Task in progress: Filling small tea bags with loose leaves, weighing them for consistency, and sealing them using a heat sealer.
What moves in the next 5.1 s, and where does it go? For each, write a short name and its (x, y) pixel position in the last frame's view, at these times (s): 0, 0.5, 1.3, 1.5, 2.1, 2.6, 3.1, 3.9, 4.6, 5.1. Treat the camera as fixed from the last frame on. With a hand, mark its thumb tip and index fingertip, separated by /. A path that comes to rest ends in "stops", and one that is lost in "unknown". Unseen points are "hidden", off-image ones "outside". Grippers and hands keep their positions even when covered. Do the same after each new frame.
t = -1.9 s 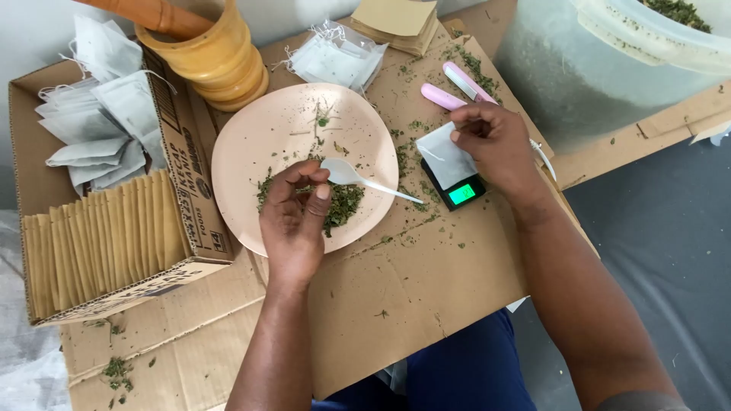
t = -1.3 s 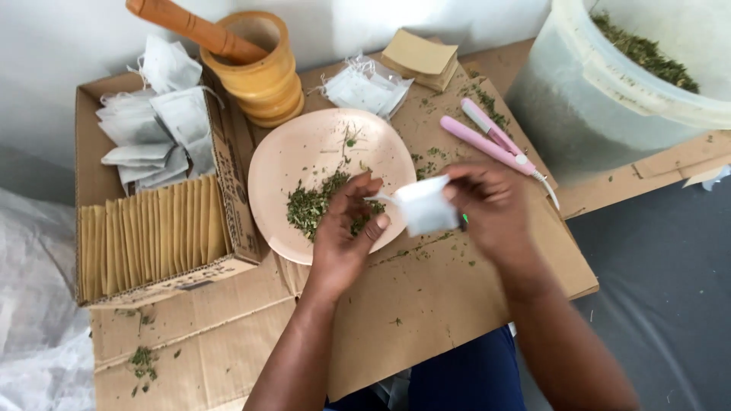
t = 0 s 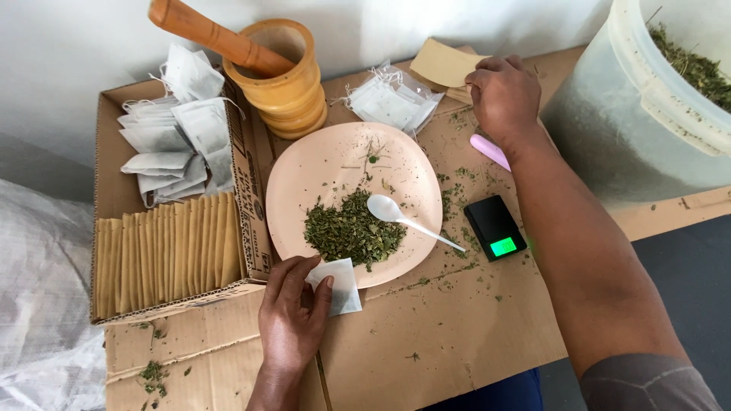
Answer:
white filled tea bag: (337, 287) (331, 311) (323, 321) stops
brown paper envelope: (447, 64) (412, 160) (338, 349) (340, 350) (344, 345) (337, 344) (348, 345) (349, 340) (357, 342) (350, 341)
left hand: (326, 278)/(318, 260) (345, 285)/(333, 267) (342, 352)/(316, 318) (357, 362)/(331, 321) (356, 345)/(345, 310) (356, 335)/(338, 301) (358, 330)/(343, 298) (351, 341)/(345, 316) (341, 342)/(343, 333) (322, 337)/(327, 324)
right hand: (474, 82)/(468, 78) (455, 173)/(446, 171) (368, 354)/(347, 326) (366, 361)/(345, 337) (371, 344)/(352, 340) (363, 351)/(346, 343) (366, 347)/(353, 339) (357, 360)/(362, 350) (355, 361)/(378, 361) (349, 368)/(384, 367)

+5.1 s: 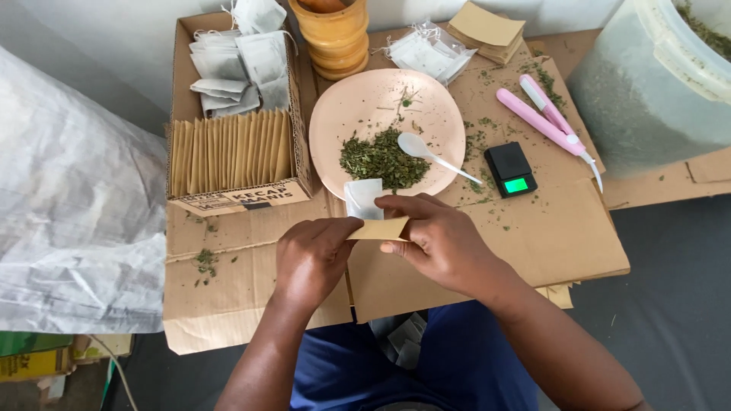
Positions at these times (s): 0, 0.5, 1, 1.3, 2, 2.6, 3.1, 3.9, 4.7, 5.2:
white filled tea bag: (364, 199) (364, 199) (364, 199) (364, 199) (364, 199) (364, 199) (364, 207) (389, 195) (387, 215) (393, 241)
brown paper envelope: (379, 229) (374, 243) (362, 251) (367, 253) (358, 237) (346, 246) (326, 246) (342, 234) (367, 248) (366, 270)
left hand: (352, 234)/(359, 221) (348, 263)/(362, 219) (358, 279)/(371, 221) (371, 282)/(382, 223) (360, 261)/(366, 200) (351, 267)/(359, 213) (332, 269)/(330, 217) (355, 255)/(343, 206) (384, 278)/(394, 236) (377, 302)/(408, 251)
right hand: (379, 243)/(406, 248) (398, 244)/(406, 253) (383, 241)/(392, 255) (385, 243)/(386, 252) (378, 250)/(367, 251) (408, 238)/(373, 252) (355, 192)/(348, 171) (395, 170)/(382, 159) (399, 188)/(396, 178) (399, 211)/(386, 206)

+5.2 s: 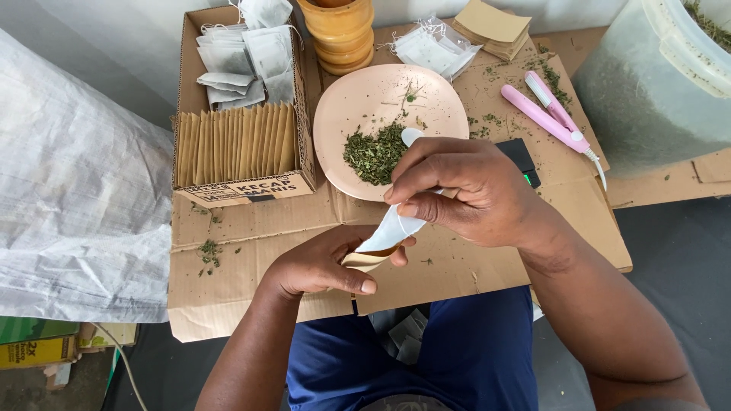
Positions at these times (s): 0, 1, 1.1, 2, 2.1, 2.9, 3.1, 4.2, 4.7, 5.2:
white filled tea bag: (392, 227) (374, 242) (373, 244) (371, 253) (371, 256) hidden hidden hidden hidden hidden
brown paper envelope: (365, 259) (366, 261) (367, 262) (366, 259) (365, 259) (370, 258) (371, 258) (390, 247) (392, 252) (395, 259)
left hand: (375, 291)/(408, 242) (376, 298)/(405, 250) (377, 297)/(406, 250) (379, 292)/(406, 248) (381, 290)/(409, 245) (389, 292)/(409, 246) (384, 288)/(404, 245) (362, 256)/(393, 218) (362, 256)/(389, 219) (372, 259)/(387, 230)
right hand: (398, 199)/(385, 194) (386, 231)/(358, 223) (384, 239)/(357, 230) (388, 243)/(380, 247) (389, 245)/(388, 254) (389, 271)/(376, 262) (389, 273)/(378, 266) (408, 264)/(426, 268) (409, 276)/(424, 278) (407, 279)/(414, 282)

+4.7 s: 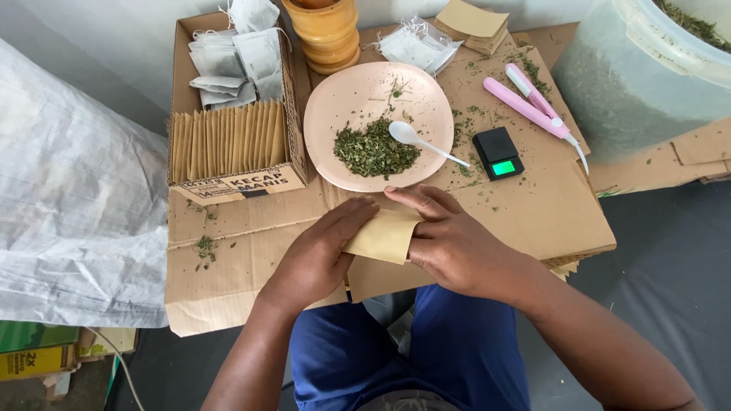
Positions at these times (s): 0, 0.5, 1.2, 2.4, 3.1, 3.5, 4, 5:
brown paper envelope: (383, 235) (386, 243) (383, 209) (410, 189) stops
left hand: (354, 242)/(378, 204) (364, 245)/(377, 215) (345, 243)/(327, 209) (349, 248)/(342, 216) (351, 248)/(345, 215) (351, 248)/(340, 215) (348, 249)/(341, 221) (369, 234)/(361, 211)
right hand: (400, 257)/(415, 259) (398, 262)/(405, 265) (402, 235)/(402, 237) (418, 218)/(423, 217) (417, 217)/(422, 216) (418, 217)/(422, 215) (418, 219)/(425, 216) (433, 214)/(428, 216)

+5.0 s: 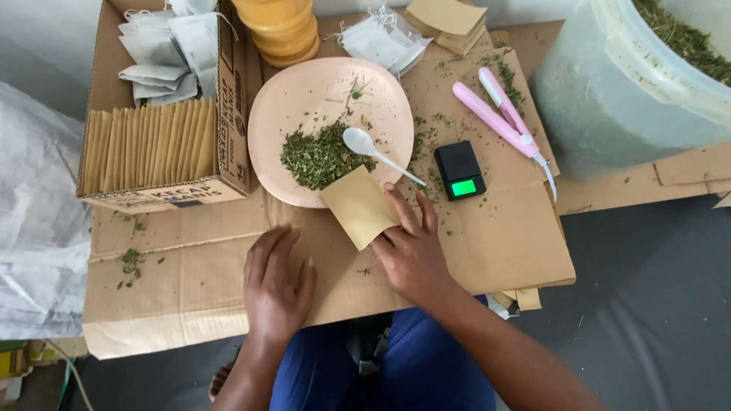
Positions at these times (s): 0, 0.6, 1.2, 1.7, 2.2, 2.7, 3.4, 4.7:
brown paper envelope: (360, 207) (360, 209) (361, 208) (360, 208) (342, 188) (318, 166) (298, 152) (305, 153)
left hand: (306, 257)/(296, 232) (314, 230)/(307, 205) (318, 232)/(313, 206) (317, 229)/(311, 207) (334, 204)/(337, 162) (324, 181)/(336, 141) (312, 164)/(320, 131) (311, 161)/(326, 156)
right hand: (379, 236)/(374, 238) (377, 236)/(385, 251) (375, 237)/(379, 245) (365, 231)/(369, 231) (340, 207)/(342, 204) (310, 183)/(325, 182) (297, 147)/(295, 153) (320, 143)/(308, 117)

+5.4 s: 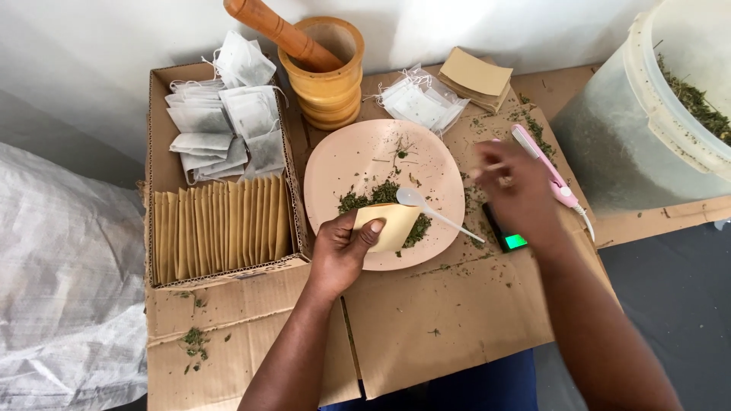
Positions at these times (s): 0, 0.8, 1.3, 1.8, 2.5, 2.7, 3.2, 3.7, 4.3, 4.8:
pink heat sealer: (546, 168) (525, 145) (428, 208) (414, 210) (413, 210) (413, 211) (414, 209) (415, 209) (417, 213) (416, 216)
left hand: (379, 223)/(384, 227) (379, 220)/(386, 217) (380, 223)/(384, 225) (380, 221)/(387, 223) (382, 220)/(388, 222) (383, 219)/(389, 219) (383, 221)/(391, 217) (386, 219)/(392, 215) (393, 229)/(393, 218) (392, 227)/(391, 215)
right hand: (472, 171)/(476, 147) (522, 172)/(537, 126) (441, 225)/(426, 185) (432, 222)/(416, 192) (430, 220)/(413, 193) (429, 219)/(412, 192) (429, 215)/(412, 193) (428, 216)/(412, 193) (431, 219)/(417, 197) (429, 221)/(416, 200)

